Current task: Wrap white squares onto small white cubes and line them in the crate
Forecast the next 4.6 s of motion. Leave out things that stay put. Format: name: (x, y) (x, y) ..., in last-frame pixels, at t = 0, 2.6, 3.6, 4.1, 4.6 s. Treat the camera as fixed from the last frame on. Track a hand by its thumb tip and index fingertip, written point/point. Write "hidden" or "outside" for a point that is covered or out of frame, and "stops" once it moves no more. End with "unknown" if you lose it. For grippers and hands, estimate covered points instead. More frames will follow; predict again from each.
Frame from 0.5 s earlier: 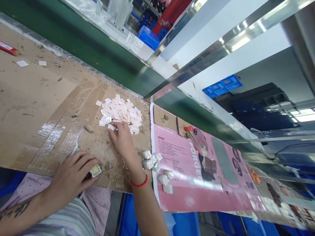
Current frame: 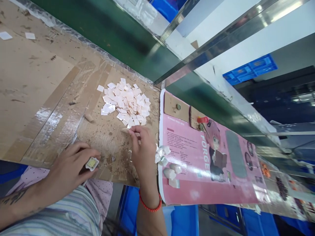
small white cube with yellow top: (92, 164) (94, 158) (99, 165) stops
thin white square: (130, 130) (98, 188) (119, 174) (101, 173) (100, 169)
left hand: (95, 163)/(98, 157) (92, 185)/(91, 186) (96, 167)/(101, 160) stops
right hand: (132, 130)/(129, 132) (100, 191)/(99, 190) (111, 187)/(114, 177) (98, 186)/(97, 176) unknown

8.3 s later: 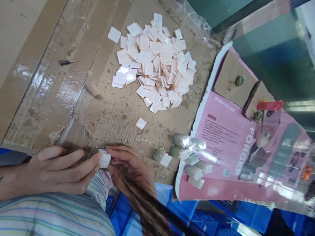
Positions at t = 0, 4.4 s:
left hand: (72, 168)/(95, 174) (75, 156)/(98, 161)
right hand: (108, 166)/(106, 153) (105, 164)/(104, 161)

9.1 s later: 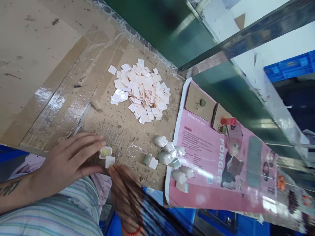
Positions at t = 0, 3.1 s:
thin white square: (110, 162) (106, 154)
right hand: (106, 179)/(100, 169) (108, 170)/(101, 162)

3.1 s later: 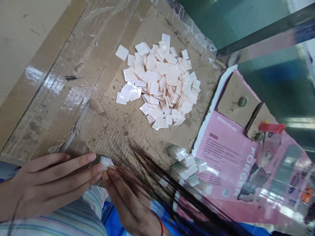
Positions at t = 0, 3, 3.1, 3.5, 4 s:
thin white square: (106, 163) (106, 172) (105, 169) stops
right hand: (107, 183)/(100, 174) (112, 170)/(113, 173) (111, 170)/(113, 175) (108, 176)/(116, 177) (112, 170)/(119, 172)

